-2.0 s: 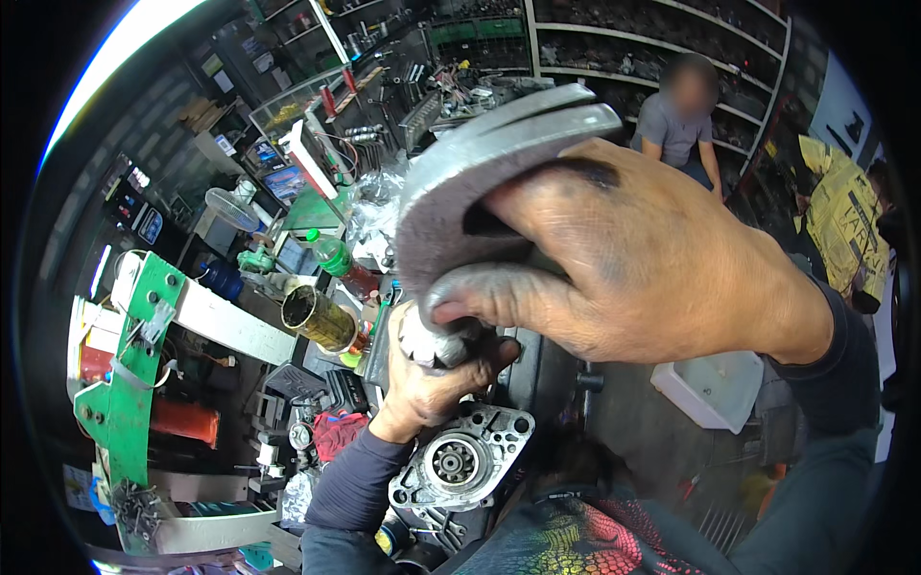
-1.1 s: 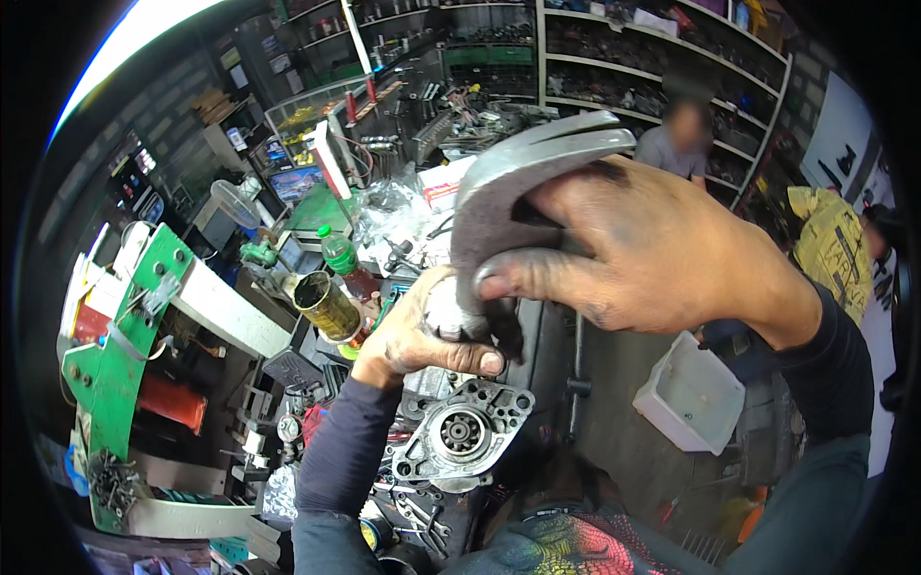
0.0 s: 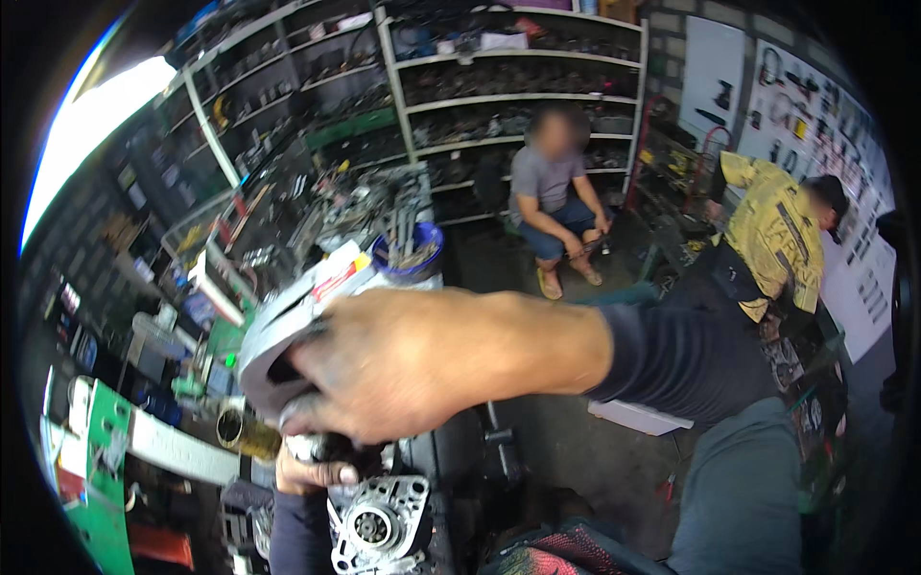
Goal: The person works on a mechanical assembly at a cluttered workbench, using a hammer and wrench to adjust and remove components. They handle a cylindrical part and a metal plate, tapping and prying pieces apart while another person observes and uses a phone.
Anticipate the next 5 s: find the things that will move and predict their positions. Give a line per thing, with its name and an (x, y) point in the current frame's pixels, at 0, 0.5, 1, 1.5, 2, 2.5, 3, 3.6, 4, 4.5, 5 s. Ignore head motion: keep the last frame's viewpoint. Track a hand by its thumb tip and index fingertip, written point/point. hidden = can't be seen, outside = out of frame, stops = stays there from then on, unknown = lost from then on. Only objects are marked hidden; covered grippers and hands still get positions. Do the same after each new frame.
claw hammer with blue handle: (288, 345) (518, 300) (502, 325) (401, 330) (399, 311) stops
red impact driver: (314, 446) (329, 433) (308, 470) (267, 513) (411, 410) (468, 336) (410, 350) (394, 381) (403, 378) stops
small steel driver bit: hidden hidden hidden hidden hidden (523, 362) (502, 402) hidden hidden hidden hidden
left hand: (357, 479)/(362, 412) (369, 458)/(323, 407) (362, 477)/(305, 448) (300, 490)/(273, 493) (462, 390)/(407, 397) (515, 345)/(508, 343) (512, 400)/(502, 394) (401, 491)/(383, 487) (392, 483)/(375, 479) (404, 508)/(383, 505) (429, 443)/(408, 454)
right hand: (334, 412)/(345, 380) (488, 340)/(475, 320) (457, 316)/(458, 316) (401, 334)/(388, 316) (374, 325)/(365, 316) (451, 327)/(447, 330) (395, 356)/(381, 339) (398, 382)/(379, 366) (436, 365)/(427, 355) (422, 375)/(418, 376) (439, 431)/(418, 436)

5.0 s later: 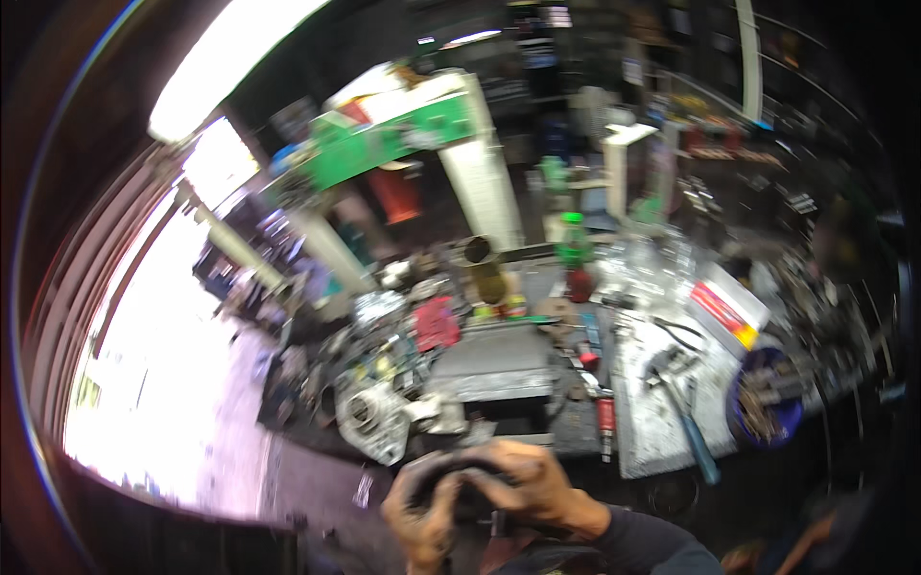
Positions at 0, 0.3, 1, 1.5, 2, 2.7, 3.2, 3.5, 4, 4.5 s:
claw hammer with blue handle: (682, 413) (682, 413) (682, 413) (682, 413) (677, 400) (422, 384) (426, 398) (431, 401) (431, 397) (444, 393)
small steel driver bit: hidden hidden (410, 435) (404, 437) (405, 436) (424, 425) (427, 415) (428, 425) (426, 417) hidden
left hand: (452, 473)/(441, 452) (462, 467)/(456, 455) (410, 439)/(396, 432) (405, 439)/(391, 430) (408, 437)/(393, 427) (430, 431)/(413, 421) (441, 431)/(420, 420) (440, 435)/(419, 428) (439, 424)/(415, 419) (438, 422)/(418, 418)
right hand: (469, 483)/(463, 463) (487, 474)/(474, 448) (694, 395)/(693, 389) (682, 405)/(685, 390) (672, 403)/(682, 377) (428, 405)/(432, 391) (427, 410)/(431, 402) (426, 407)/(433, 398) (422, 411)/(427, 401) (464, 398)/(456, 366)

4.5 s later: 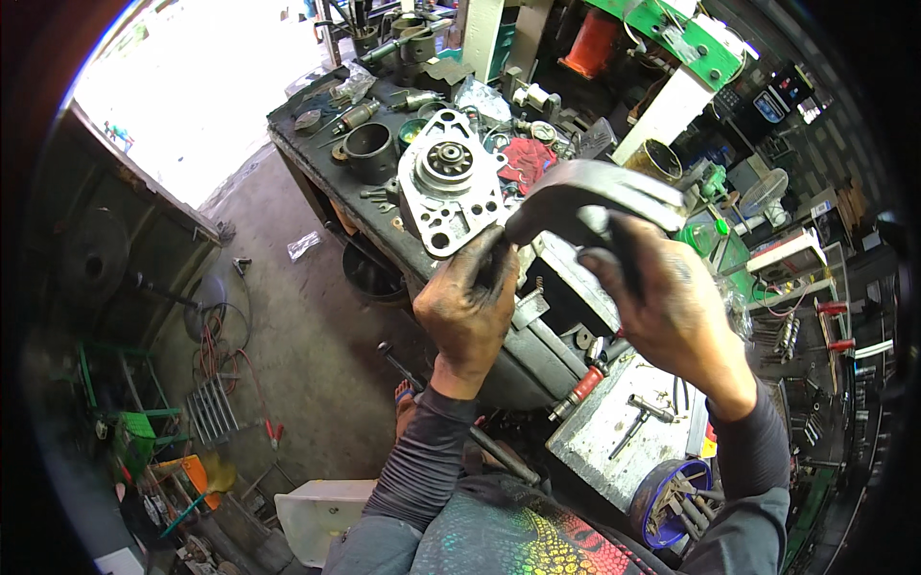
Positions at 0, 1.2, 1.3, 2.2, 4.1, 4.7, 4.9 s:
claw hammer with blue handle: (622, 244) (685, 199) (608, 249) (623, 238) (482, 557) (442, 552) (402, 528)
red impact driver: (583, 388) (583, 388) (583, 388) (583, 388) hidden (603, 29) (633, 122)
left hand: (507, 252)/(494, 228) (506, 248)/(494, 229) (505, 247)/(493, 228) (505, 248)/(493, 227) (514, 497)/(525, 489) (653, 54)/(640, 48) (635, 152)/(639, 131)
right hand: (591, 263)/(604, 225) (629, 216)/(636, 184) (598, 239)/(608, 203) (596, 242)/(603, 212) (492, 549)/(489, 543) (474, 537)/(465, 538) (444, 524)/(431, 522)

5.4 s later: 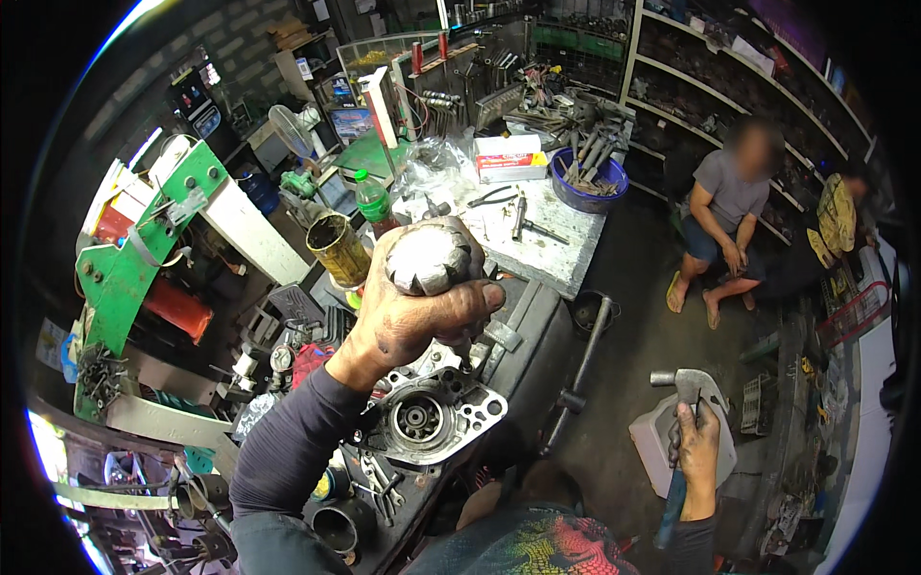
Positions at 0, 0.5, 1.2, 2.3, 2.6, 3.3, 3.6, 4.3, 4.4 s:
claw hammer with blue handle: (684, 438) (679, 423) (560, 187) (555, 193) (808, 157) (462, 168) (438, 155) (549, 265) (530, 259)
red impact driver: (432, 270) (452, 283) (463, 314) (463, 305) (468, 293) (429, 306) (407, 307) hidden hidden
left hand: (492, 294)/(467, 291) (515, 308)/(481, 307) (514, 347)/(497, 321) (511, 354)/(508, 331) (512, 353)/(509, 333) (485, 326)/(474, 277) (469, 346)/(464, 294) (401, 362)/(377, 309) (396, 363)/(380, 321)
right hand: (681, 400)/(678, 411) (671, 382)/(668, 391) (472, 274)/(481, 196) (514, 305)/(524, 217) (465, 250)/(500, 160) (476, 305)/(504, 258) (491, 302)/(492, 251) (503, 255)/(498, 234) (485, 248)/(481, 236)

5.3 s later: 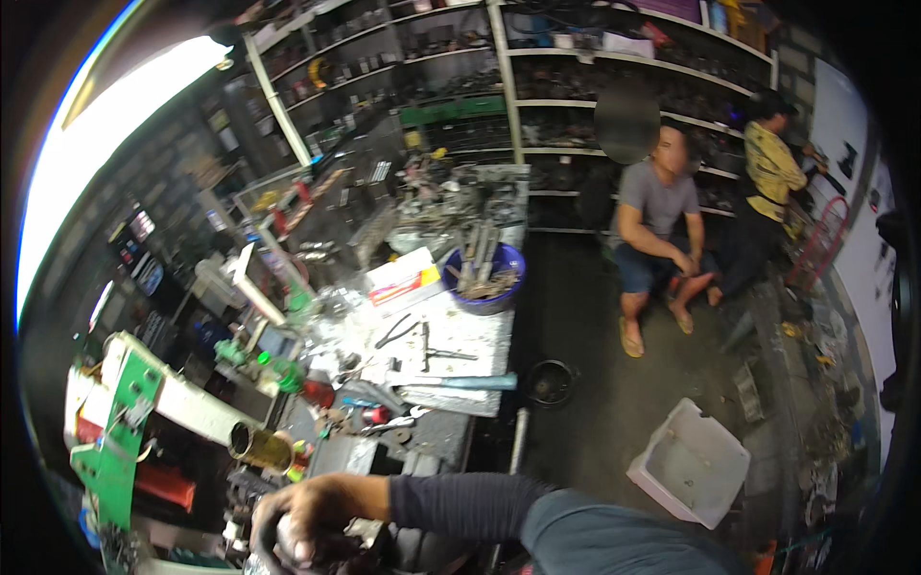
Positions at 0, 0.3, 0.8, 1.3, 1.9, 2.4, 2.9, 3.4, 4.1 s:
red impact driver: (305, 543) (301, 543) (330, 512) (328, 505) (297, 456) (268, 574) (338, 510) (330, 515) (330, 515)
steel vise handle: (515, 453) (515, 453) (515, 453) (515, 453) (515, 453) (515, 453) (515, 453) (520, 470) (519, 485)
left hand: (347, 563)/(337, 546) (352, 560)/(330, 540) (380, 546)/(359, 529) (379, 527)/(364, 516) (321, 512)/(316, 506) outside (344, 503)/(362, 515) outside/(349, 558) outside
right hand: (296, 557)/(272, 562) outside/(264, 541) (313, 557)/(273, 531) (295, 535)/(284, 510) (289, 495)/(270, 469) (265, 476)/(243, 422) (577, 415)/(574, 425) (518, 398)/(524, 423) (525, 537)/(530, 524)

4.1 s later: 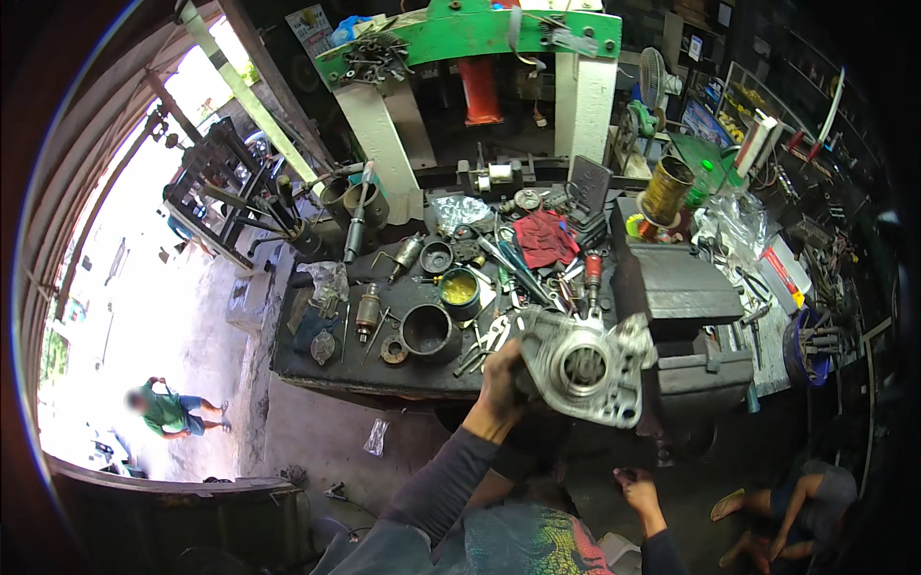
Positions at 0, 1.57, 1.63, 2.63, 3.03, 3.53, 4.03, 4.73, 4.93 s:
starter motor housing with gear: (583, 369) (415, 288) (417, 289) (390, 265) (382, 271) (379, 272) (374, 272) (348, 291) (342, 285)
blue-handled screwdriver: (511, 256) (511, 256) (511, 256) (519, 202) (451, 271) (452, 280) (420, 250) (464, 295) (441, 281)
left hand: (522, 337)/(547, 333) (391, 348)/(394, 318) (392, 349)/(393, 319) (403, 346)/(402, 301) (397, 347)/(399, 310) (397, 345)/(401, 314) (400, 349)/(406, 319) (416, 353)/(415, 303) (415, 345)/(411, 302)
right hand: (612, 468)/(616, 467) (546, 287)/(560, 286) (555, 289)/(568, 286) (536, 208)/(553, 179) (504, 286)/(531, 276) (497, 283)/(520, 292) (468, 284)/(488, 262) (530, 273)/(542, 268) (507, 280)/(528, 259)

